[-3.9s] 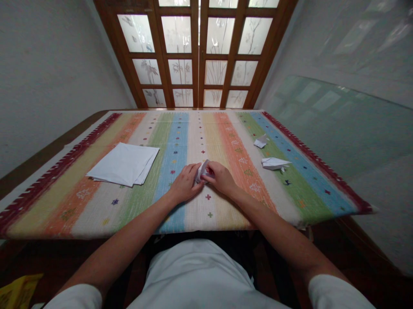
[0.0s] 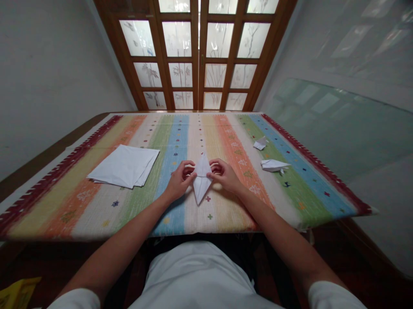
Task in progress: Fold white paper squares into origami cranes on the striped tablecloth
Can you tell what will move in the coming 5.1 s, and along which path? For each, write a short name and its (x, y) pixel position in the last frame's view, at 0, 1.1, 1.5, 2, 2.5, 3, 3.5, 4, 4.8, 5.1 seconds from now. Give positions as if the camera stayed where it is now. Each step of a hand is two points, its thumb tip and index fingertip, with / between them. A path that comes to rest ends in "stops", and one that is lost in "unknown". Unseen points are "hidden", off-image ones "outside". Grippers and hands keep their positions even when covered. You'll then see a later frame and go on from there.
left hand: (196, 174)/(195, 168) (196, 170)/(199, 175) (195, 173)/(194, 157) (196, 173)/(194, 167) (198, 180)/(200, 174) (198, 183)/(201, 182) (198, 180)/(201, 182) stops
right hand: (205, 175)/(207, 168) (202, 184)/(201, 175) (204, 180)/(203, 176) (207, 173)/(208, 164) (215, 171)/(208, 171) (210, 180)/(206, 177) stops

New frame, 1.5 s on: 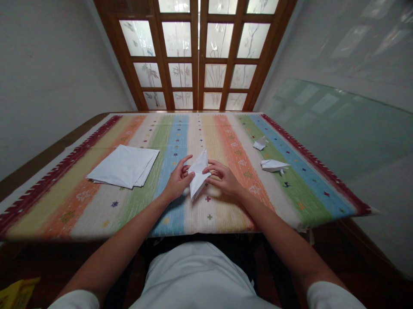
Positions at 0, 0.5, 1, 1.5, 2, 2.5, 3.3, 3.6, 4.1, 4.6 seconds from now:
left hand: (195, 173)/(194, 158) (196, 173)/(194, 167) (198, 180)/(200, 174) (197, 183)/(201, 182) (198, 180)/(200, 182) (196, 179)/(198, 182) (195, 179)/(197, 180) (196, 179)/(200, 181) (194, 179)/(198, 181) (195, 180)/(196, 182)
right hand: (204, 180)/(202, 176) (206, 173)/(208, 164) (215, 172)/(208, 171) (210, 180)/(206, 177) (206, 176)/(204, 178) (209, 179)/(207, 182) stops

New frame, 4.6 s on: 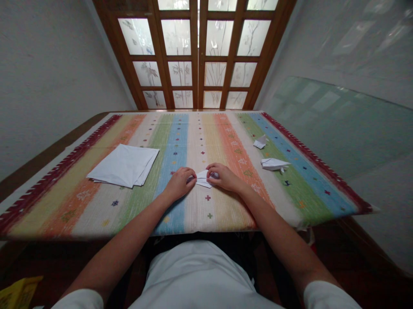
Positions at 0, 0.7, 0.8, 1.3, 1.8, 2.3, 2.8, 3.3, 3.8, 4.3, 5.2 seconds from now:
left hand: (195, 179)/(196, 181) (195, 183)/(198, 184) (196, 184)/(198, 185) (202, 184)/(200, 175) (194, 182)/(198, 183) (201, 187)/(198, 189) (199, 184)/(199, 187) (197, 182)/(201, 183) (196, 181)/(199, 183) (198, 182)/(201, 183) (200, 183)/(200, 185)
right hand: (208, 180)/(207, 180) (208, 186)/(209, 186) (209, 186)/(209, 185) (210, 178)/(206, 175) (205, 181)/(209, 183) (206, 190)/(210, 187) (206, 182)/(209, 182) (206, 178)/(206, 178) stops

